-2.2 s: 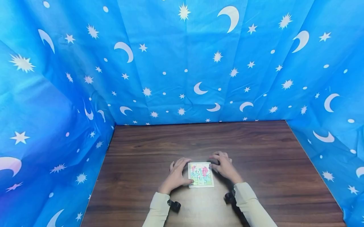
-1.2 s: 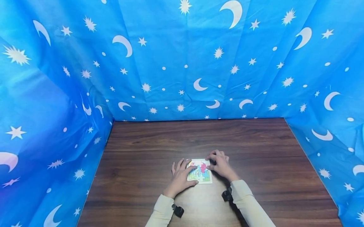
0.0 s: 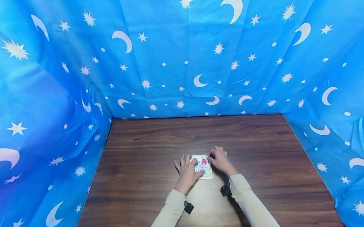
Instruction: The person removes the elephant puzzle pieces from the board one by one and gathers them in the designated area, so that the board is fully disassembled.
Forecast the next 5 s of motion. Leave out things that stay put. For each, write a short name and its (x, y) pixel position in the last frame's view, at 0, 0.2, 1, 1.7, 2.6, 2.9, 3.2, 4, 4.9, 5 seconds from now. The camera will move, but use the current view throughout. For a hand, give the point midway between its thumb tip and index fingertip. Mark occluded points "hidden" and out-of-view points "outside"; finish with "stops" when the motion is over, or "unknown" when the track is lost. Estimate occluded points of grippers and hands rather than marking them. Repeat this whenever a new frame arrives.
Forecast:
white and red corner puzzle piece: (205, 161) (205, 161) (206, 164) (223, 160) (237, 158) stops
right hand: (210, 157) (210, 159) (211, 164) (229, 158) (241, 156) (238, 154) (226, 156) (206, 160) (208, 159) (211, 158)

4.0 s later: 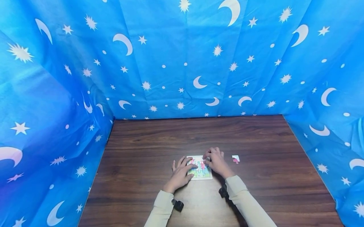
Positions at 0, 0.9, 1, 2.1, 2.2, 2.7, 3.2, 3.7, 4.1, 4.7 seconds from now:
pale blue edge puzzle piece: (199, 161) (200, 161) (202, 161) (226, 158) stops
right hand: (206, 161) (208, 159) (211, 159) (233, 158) (233, 158) (228, 158) (213, 157) (199, 161) (197, 163) (203, 161)

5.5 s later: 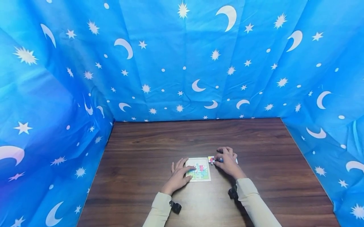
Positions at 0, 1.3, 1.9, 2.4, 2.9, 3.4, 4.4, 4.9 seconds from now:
pink and blue puzzle piece: (204, 169) (204, 169) (204, 168) (204, 169) (222, 170) (237, 174) stops
right hand: (216, 161) (209, 169) (209, 166) (210, 166) (228, 168) (241, 171) (236, 165) (215, 167)

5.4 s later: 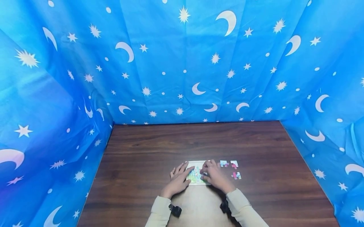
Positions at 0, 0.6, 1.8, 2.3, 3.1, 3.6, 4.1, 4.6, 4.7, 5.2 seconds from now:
light blue center puzzle piece: (198, 173) (198, 172) (223, 172) stops
blue and green side puzzle piece: (192, 173) (192, 173) (192, 173) (192, 173) (192, 173) (192, 173) (192, 173) (200, 176) stops
right hand: (203, 175) (203, 175) (228, 174) (231, 176) (216, 173) (201, 172) (199, 173) (207, 173) (210, 173) (207, 176)

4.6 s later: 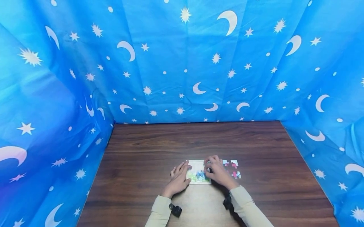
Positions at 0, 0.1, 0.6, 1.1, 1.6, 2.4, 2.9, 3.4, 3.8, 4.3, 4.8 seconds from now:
blue and green side puzzle piece: (200, 175) (201, 176) (203, 175) (201, 174) (201, 175) (206, 174) (212, 172) (216, 171) stops
right hand: (208, 172) (210, 172) (207, 175) (203, 174) (205, 175) (209, 175) (218, 172) (223, 171) (219, 170) (209, 176) (209, 176)

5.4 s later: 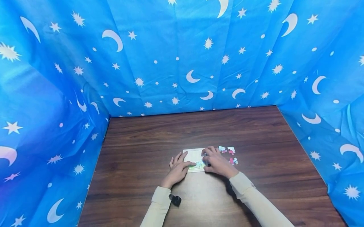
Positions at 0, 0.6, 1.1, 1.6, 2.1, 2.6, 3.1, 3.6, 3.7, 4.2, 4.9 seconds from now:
green and blue corner puzzle piece: (202, 165) (212, 162) (223, 162) (234, 170) (237, 172) (237, 172) (237, 172) (237, 172) (237, 172) hidden hidden
green and blue edge puzzle piece: (196, 167) (196, 167) (196, 167) (196, 167) (196, 167) (196, 167) (197, 166) (196, 166) (196, 165) (211, 165) (224, 174)
left hand: (194, 165) (194, 165) (194, 165) (192, 160) stops
right hand: (206, 165) (216, 163) (227, 164) (237, 170) (240, 171) (218, 165) (201, 165) (200, 165) (201, 165) (215, 165) (229, 172)

